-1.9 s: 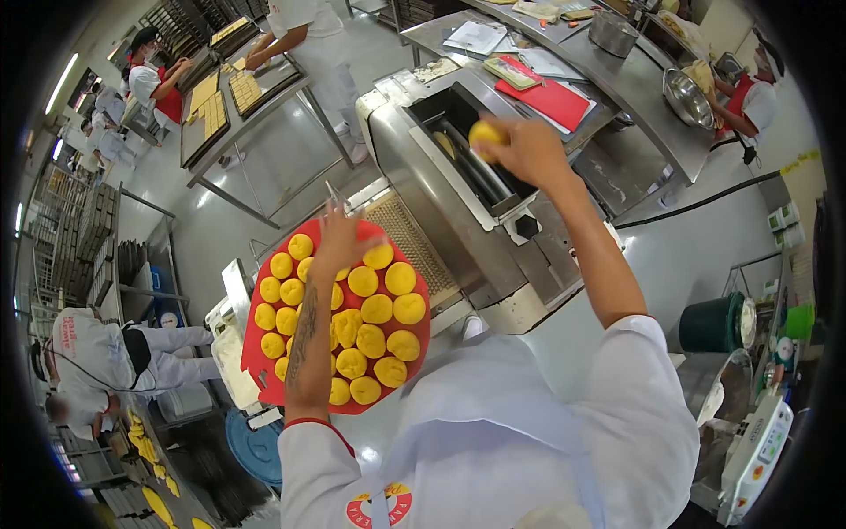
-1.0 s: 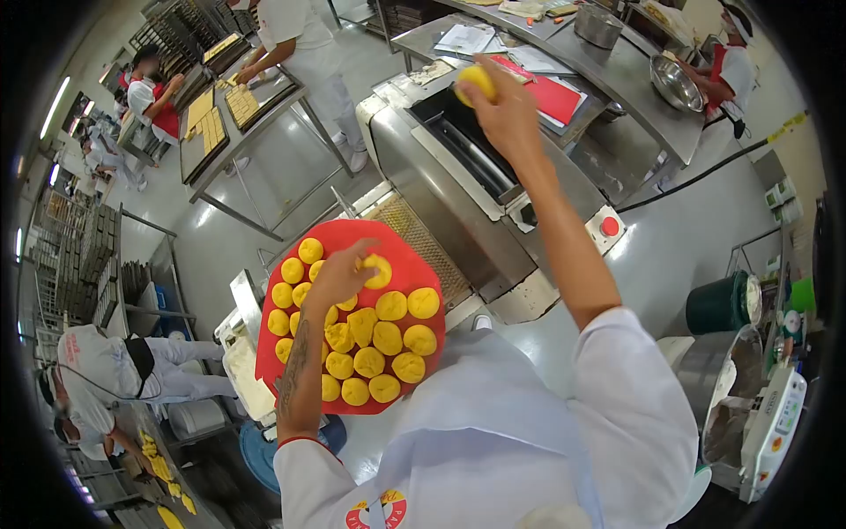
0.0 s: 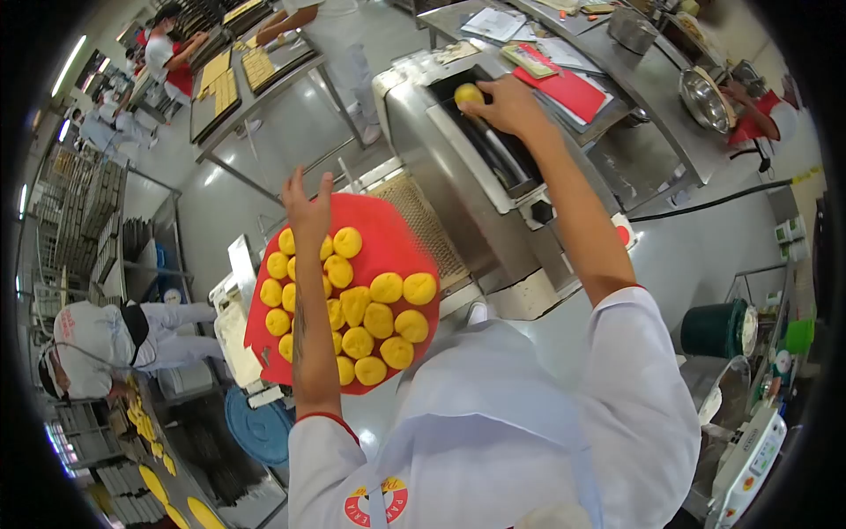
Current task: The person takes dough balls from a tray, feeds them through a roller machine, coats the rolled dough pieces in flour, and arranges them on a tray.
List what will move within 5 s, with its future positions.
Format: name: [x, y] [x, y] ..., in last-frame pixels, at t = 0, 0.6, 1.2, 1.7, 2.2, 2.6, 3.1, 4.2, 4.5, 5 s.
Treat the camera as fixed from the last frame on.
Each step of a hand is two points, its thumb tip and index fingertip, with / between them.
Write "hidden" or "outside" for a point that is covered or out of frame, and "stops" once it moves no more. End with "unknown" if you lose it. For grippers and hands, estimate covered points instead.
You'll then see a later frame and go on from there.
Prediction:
yellow dough ball: [346, 242] [341, 243] [471, 118] hidden hidden hidden hidden hidden hidden hidden
yellow dough ball: [288, 241] [264, 252] [378, 233] [501, 163] hidden hidden hidden hidden hidden hidden
yellow dough ball: [322, 246] [322, 246] [352, 244] [385, 242] [468, 115] hidden hidden hidden hidden hidden
yellow dough ball: [338, 271] [338, 271] [338, 271] [338, 271] [338, 271] [338, 271] [398, 143] hidden hidden hidden
yellow dough ball: [278, 264] [278, 264] [278, 264] [278, 264] [278, 264] [230, 262] hidden [433, 271] [493, 77] hidden
yellow dough ball: [386, 287] [386, 287] [386, 287] [386, 287] [386, 287] [386, 287] [386, 287] [359, 279] [392, 260] [522, 133]
yellow dough ball: [419, 288] [419, 288] [419, 288] [419, 288] [419, 288] [419, 288] [419, 288] [419, 288] [419, 288] [390, 286]
left hand: [329, 178]/[298, 166] [294, 230]/[283, 218] [369, 237]/[364, 219] [356, 192]/[382, 194] [311, 219]/[287, 210] [230, 236]/[240, 230] [326, 323]/[328, 293] [346, 261]/[362, 259] [404, 259]/[398, 242] [387, 294]/[372, 259]
right hand: [471, 107]/[478, 88] [337, 248]/[344, 222] [416, 215]/[423, 166] [510, 149]/[522, 121] [475, 86]/[488, 76] [332, 236]/[345, 212] [403, 141]/[417, 112] [427, 284]/[439, 248] [489, 82]/[510, 55] [531, 132]/[543, 110]

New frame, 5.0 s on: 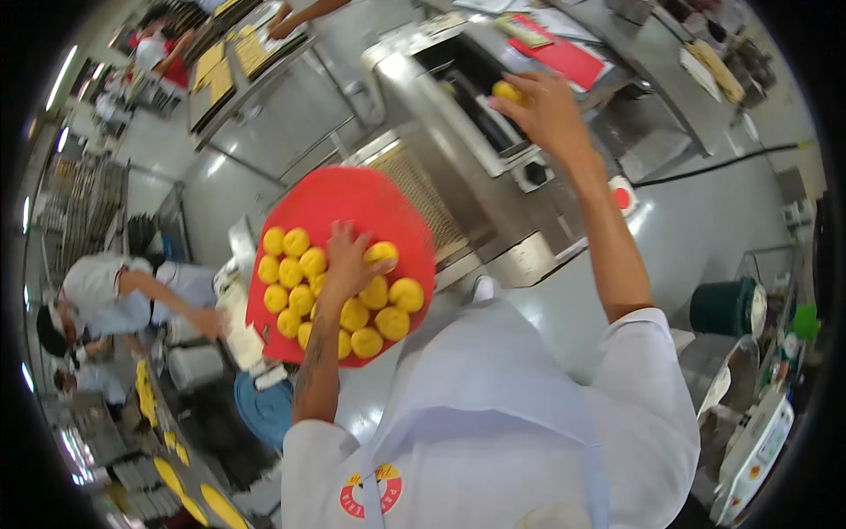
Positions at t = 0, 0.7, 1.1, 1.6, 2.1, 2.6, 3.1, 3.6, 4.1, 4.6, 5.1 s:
yellow dough ball: [382, 255] [424, 129] outside [473, 86] hidden hidden hidden hidden hidden hidden hidden
yellow dough ball: [296, 242] [274, 248] [321, 185] [492, 29] [484, 135] hidden hidden hidden hidden hidden hidden
yellow dough ball: [274, 241] [267, 270] [283, 219] [390, 137] [477, 20] hidden hidden hidden hidden hidden hidden
bunch of rolled yellow dough pieces: hidden hidden hidden hidden hidden [247, 342] [247, 342] [245, 342] [232, 346] [210, 376] [189, 370]
bunch of rolled yellow dough pieces: hidden hidden hidden hidden hidden hidden [238, 305] [238, 312] [221, 322] [172, 355] [158, 347]
left hand: [380, 264]/[364, 229] [254, 249]/[239, 245] [288, 223]/[271, 209] [362, 73]/[386, 71] [323, 88]/[335, 68] [213, 386]/[215, 378] [249, 344]/[246, 350] [252, 346]/[248, 345] [238, 344]/[235, 344] [212, 382]/[211, 371] [186, 372]/[187, 355]
right hand: [512, 87]/[522, 65] [278, 258]/[285, 229] outside [480, 41]/[480, 17] [449, 19]/outside [261, 278]/[271, 260] [228, 377]/[233, 367] [238, 320]/[248, 309] [223, 329]/[228, 323] [166, 353]/[171, 348] [148, 345]/[153, 341]

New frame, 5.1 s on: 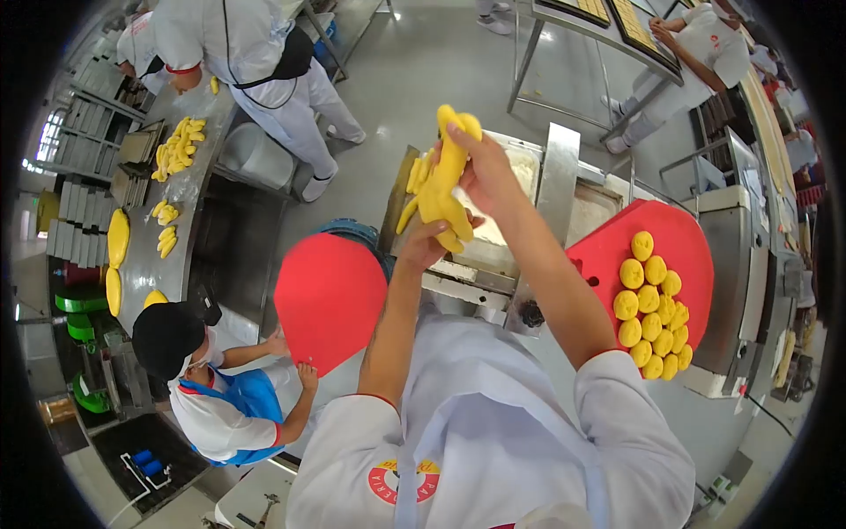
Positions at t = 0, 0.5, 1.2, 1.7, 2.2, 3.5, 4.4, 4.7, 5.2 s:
bunch of rolled yellow dough pieces: [447, 222] [372, 248] [503, 195] [472, 168] [488, 211] [135, 241] hidden hidden hidden
bunch of rolled yellow dough pieces: [453, 148] [524, 112] [578, 210] [484, 217] [617, 155] [132, 203] hidden hidden hidden
bunch of rolled yellow dough pieces: hidden hidden hidden hidden hidden hidden [403, 236] [381, 226] [362, 218]
bunch of rolled yellow dough pieces: hidden [431, 187] [431, 187] [431, 187] [431, 187] [431, 187] [446, 180] [441, 184] [418, 202]
left hand: [445, 223]/[459, 200] [388, 254]/[380, 246] [479, 204]/[498, 181] [477, 181]/[472, 152] [485, 217]/[485, 203] [148, 252]/[145, 251] [412, 237]/[402, 233] [386, 224]/[386, 222] [358, 218]/[373, 208]
right hand: [451, 128]/[447, 129] [510, 136]/[524, 128] [583, 208]/[595, 193] [495, 228]/[491, 217] [601, 173]/[610, 154] [182, 159]/[189, 145] [417, 180]/[444, 180] [422, 180]/[435, 177] [392, 208]/[419, 192]

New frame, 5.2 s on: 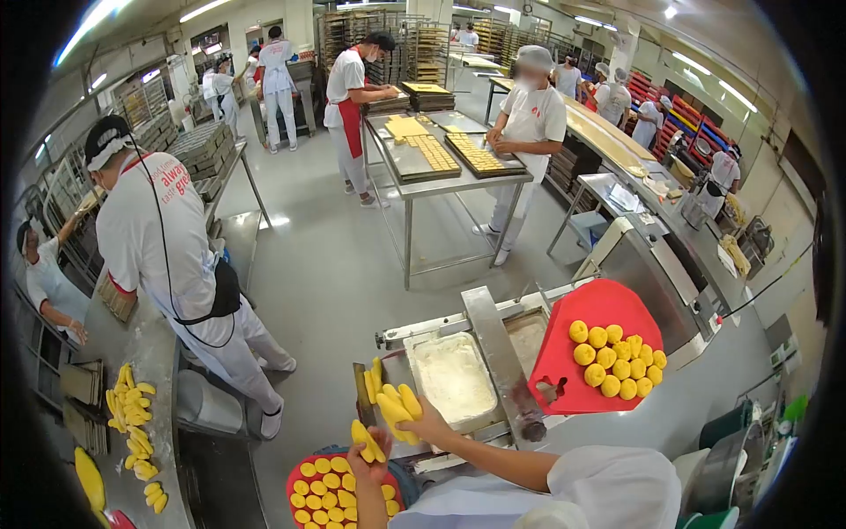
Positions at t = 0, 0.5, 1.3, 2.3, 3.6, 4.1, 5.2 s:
bunch of rolled yellow dough pieces: [366, 442] [443, 409] [455, 400] [464, 393] hidden hidden hidden
bunch of rolled yellow dough pieces: [399, 409] [461, 397] [461, 403] [472, 382] hidden hidden hidden
bunch of rolled yellow dough pieces: [373, 381] [373, 381] [373, 381] [373, 381] [373, 381] [377, 371] [458, 400]
left hand: [364, 443]/[370, 430] [460, 416]/[447, 399] [452, 404]/[442, 385] [460, 401]/[449, 394] [367, 429]/[361, 425] [386, 380]/[366, 378] [450, 421]/[453, 411]
right hand: [396, 425]/[406, 403] [469, 412]/[481, 392] [469, 399]/[464, 383] [472, 396]/[469, 383] [427, 415]/[424, 409] [413, 426]/[411, 420] [488, 410]/[480, 407]

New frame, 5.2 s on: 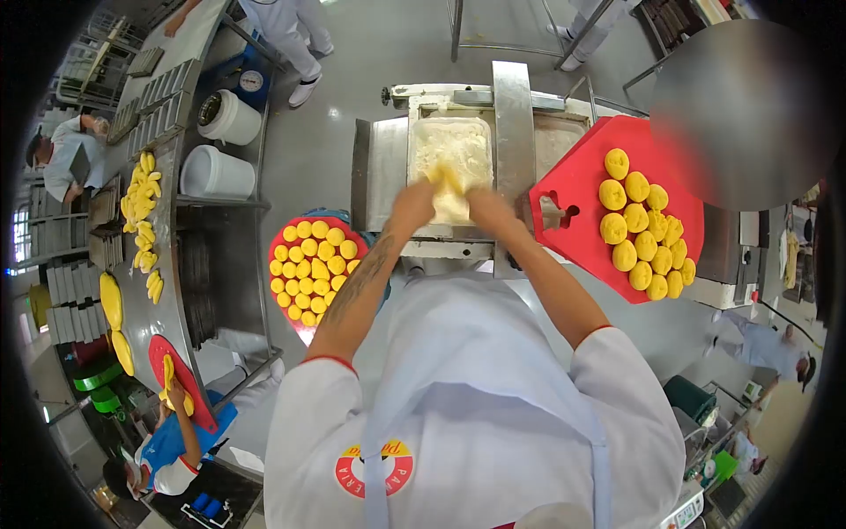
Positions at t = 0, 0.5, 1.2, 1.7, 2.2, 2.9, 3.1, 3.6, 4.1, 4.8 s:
yellow dough ball: [687, 271] [687, 271] [687, 271] [687, 271] [687, 271] [743, 262] [769, 276] [788, 229] hidden hidden
yellow dough ball: [678, 253] [678, 253] [678, 253] [678, 253] [678, 253] [699, 249] [704, 247] [719, 244] hidden hidden
pear-shaped yellow dough ball: [673, 230] [673, 230] [673, 230] [673, 230] [673, 230] [673, 230] [673, 230] [673, 230] [673, 230] [708, 242]
bunch of rolled yellow dough pieces: [447, 181] [458, 201] [120, 255] hidden hidden hidden hidden hidden hidden hidden
red plastic tray: [624, 209] [624, 209] [624, 209] [624, 209] [647, 222] [629, 203] stops
left hand: [426, 202]/[433, 191] [444, 202]/[446, 198] [128, 264]/[131, 270] [361, 259]/[364, 255] [636, 214]/[631, 188] [702, 280]/[710, 251] [693, 286]/[693, 266] [749, 253]/[742, 232] [680, 299]/[688, 274] [674, 251]/[678, 232]
right hand: [476, 206]/[469, 199] [466, 220]/[468, 219] [145, 222]/[142, 193] [523, 283]/[523, 268] [666, 335]/[667, 325] [751, 266]/[750, 251] [777, 276]/[776, 262] [754, 266]/[767, 247] [776, 239]/[781, 230] [718, 232]/[708, 222]

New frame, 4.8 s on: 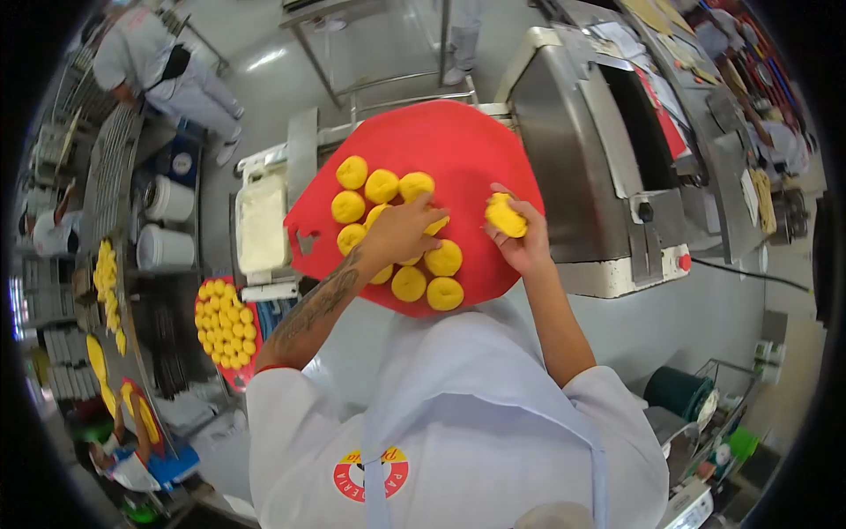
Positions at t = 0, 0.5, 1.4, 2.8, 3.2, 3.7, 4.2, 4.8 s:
pear-shaped yellow dough ball: [505, 216] [716, 196] [690, 180] hidden hidden hidden hidden hidden
yellow dough ball: [431, 222] [422, 213] [621, 165] [573, 190] [595, 171] [662, 78] hidden hidden
yellow dough ball: [443, 257] [443, 257] [443, 257] [443, 257] [443, 257] [459, 214] [485, 196] [776, 154]
yellow dough ball: [416, 186] [416, 186] [416, 186] [416, 186] [416, 186] [416, 186] [416, 186] [482, 193]
left hand: [435, 244]/[443, 219] [433, 227]/[449, 205] [634, 156]/[625, 159] [605, 199]/[614, 183] [622, 176]/[614, 130] [479, 208]/[463, 177] [507, 183]/[494, 172] [494, 208]/[493, 173]
right hand: [511, 196]/[493, 188] [732, 195]/[725, 173] [631, 175]/[645, 141] [627, 162]/[578, 139] [608, 176]/[601, 149] [664, 78]/[675, 69] [506, 210]/[503, 185] [758, 132]/[763, 129]

